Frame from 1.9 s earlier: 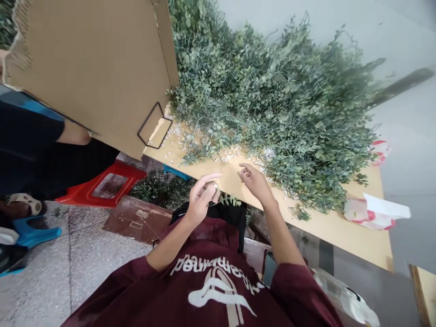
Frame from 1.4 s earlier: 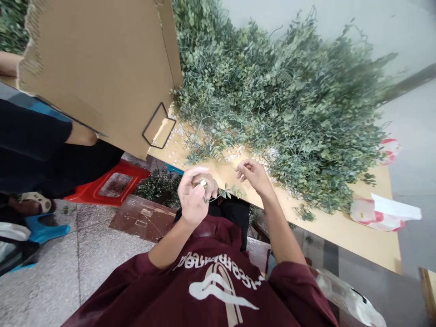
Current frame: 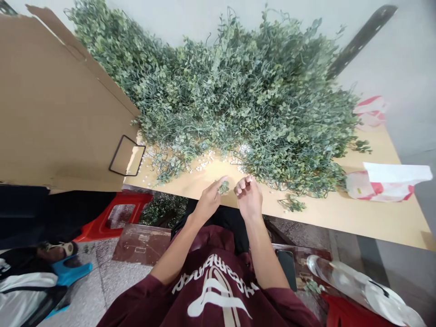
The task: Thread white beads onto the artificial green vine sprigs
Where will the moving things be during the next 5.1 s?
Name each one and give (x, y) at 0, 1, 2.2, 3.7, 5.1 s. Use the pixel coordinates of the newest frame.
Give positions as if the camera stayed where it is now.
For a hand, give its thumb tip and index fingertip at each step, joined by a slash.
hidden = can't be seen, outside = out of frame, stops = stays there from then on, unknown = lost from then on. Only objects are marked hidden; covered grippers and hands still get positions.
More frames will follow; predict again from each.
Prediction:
green artificial vine sprig: (223, 187) (214, 193) (201, 201) (206, 201) (205, 202)
left hand: (223, 188)/(228, 178) (210, 182)/(214, 184) (214, 187)/(215, 190) (215, 190)/(216, 195) (216, 184)/(216, 193)
right hand: (252, 176)/(249, 183) (222, 192)/(215, 196) (221, 186)/(222, 189) (219, 188)/(219, 190) (219, 185)/(218, 186)

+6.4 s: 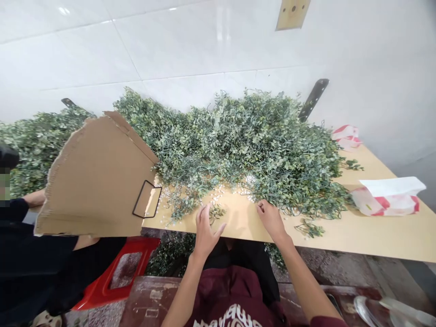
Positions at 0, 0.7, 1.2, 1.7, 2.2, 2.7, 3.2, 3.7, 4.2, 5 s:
green artificial vine sprig: (216, 213) (211, 206) (215, 211) (216, 210) (216, 210) (216, 210) (216, 211) (216, 210) (224, 217) (221, 217)
left hand: (221, 222)/(211, 204) (218, 211)/(219, 209) (225, 219)/(228, 219) (229, 220)/(229, 222) (227, 221)/(228, 225) (227, 219)/(228, 223) (229, 222)/(230, 219) (226, 224)/(229, 210) (223, 221)/(228, 212) (229, 225)/(230, 229)
right hand: (259, 206)/(257, 209) (239, 219)/(238, 219) (233, 222)/(232, 224) (234, 219)/(234, 220) (227, 220)/(228, 218) (231, 223)/(231, 223) (228, 222)/(225, 215) (226, 226)/(226, 230) (231, 227)/(229, 222) (233, 223)/(232, 220)

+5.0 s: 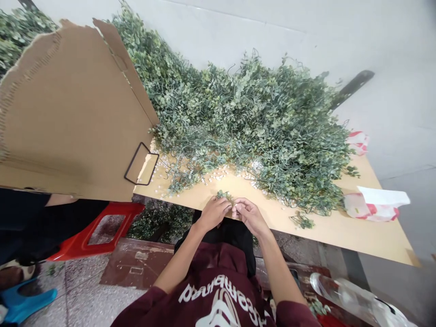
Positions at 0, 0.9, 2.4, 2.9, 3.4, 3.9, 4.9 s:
green artificial vine sprig: (224, 197) (227, 202) (226, 200) (224, 198) (226, 199) (233, 206) (240, 227)
left hand: (231, 206)/(229, 210) (228, 206)/(226, 214) (225, 202)/(223, 213) (225, 202)/(224, 209) (226, 203)/(224, 210) (234, 206)/(230, 213) (243, 212)/(238, 220)
right hand: (238, 206)/(237, 203) (240, 206)/(239, 203) (229, 202)/(230, 206) (227, 200)/(228, 205) (229, 203)/(228, 206) (238, 208)/(237, 207) (246, 211)/(244, 213)

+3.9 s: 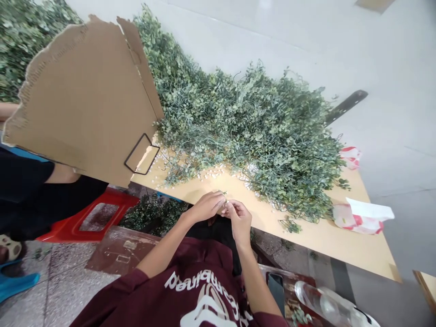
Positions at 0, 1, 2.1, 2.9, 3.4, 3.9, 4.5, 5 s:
green artificial vine sprig: (224, 202) (228, 222) (218, 234) (213, 237) (216, 237) (215, 234) hidden hidden
left hand: (225, 201)/(221, 208) (233, 207)/(228, 215) (232, 213)/(226, 223) (227, 215)/(220, 226) (225, 215)/(221, 226) (223, 216)/(220, 226) (169, 219)/(169, 223) (163, 216)/(166, 207)
right hand: (229, 204)/(228, 203) (236, 207)/(234, 209) (235, 215)/(234, 217) (229, 219)/(228, 220) (228, 219)/(228, 220) (227, 218)/(224, 221) (278, 187)/(274, 183) (276, 180)/(277, 175)

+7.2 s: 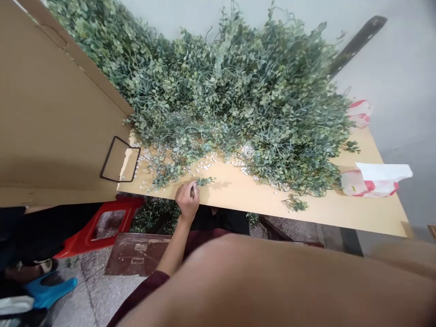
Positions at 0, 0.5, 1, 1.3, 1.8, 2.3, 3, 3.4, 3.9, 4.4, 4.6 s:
green artificial vine sprig: (203, 182) (204, 182) (203, 182) (202, 184) (206, 184) (207, 189) (210, 200) (215, 192) (217, 186) stops
left hand: (196, 187)/(195, 183) (194, 186)/(197, 185) (193, 186)/(196, 184) (194, 186)/(197, 182) (195, 186)/(199, 182) (199, 190)/(201, 186) (202, 197)/(207, 206) (206, 191)/(207, 185) (199, 177)/(207, 179) (205, 183)/(209, 189) (207, 182)/(211, 191)

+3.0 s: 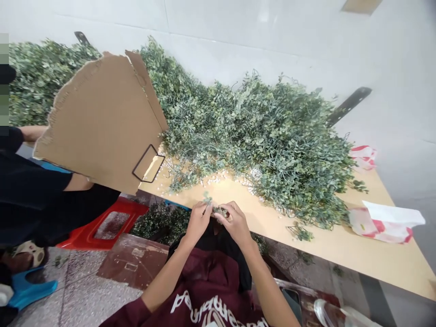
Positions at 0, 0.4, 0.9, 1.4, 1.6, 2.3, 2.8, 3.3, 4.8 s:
green artificial vine sprig: (217, 208) (223, 201) (225, 197) (224, 194) (225, 196) (226, 197) (227, 196) (224, 192) (224, 191)
left hand: (211, 204)/(214, 215) (216, 197)/(218, 193) (212, 185)/(217, 190) (216, 192)/(218, 198) (218, 190)/(220, 200) (224, 194)/(223, 204) (224, 195)/(223, 203) (224, 193)/(222, 202) (222, 191)/(221, 201)
right hand: (218, 214)/(218, 208) (231, 206)/(229, 209) (248, 197)/(245, 194) (234, 195)/(234, 193) (234, 197)/(233, 196) (229, 199)/(228, 202) (228, 198)/(227, 201) (226, 195)/(228, 200) (226, 196)/(226, 197)

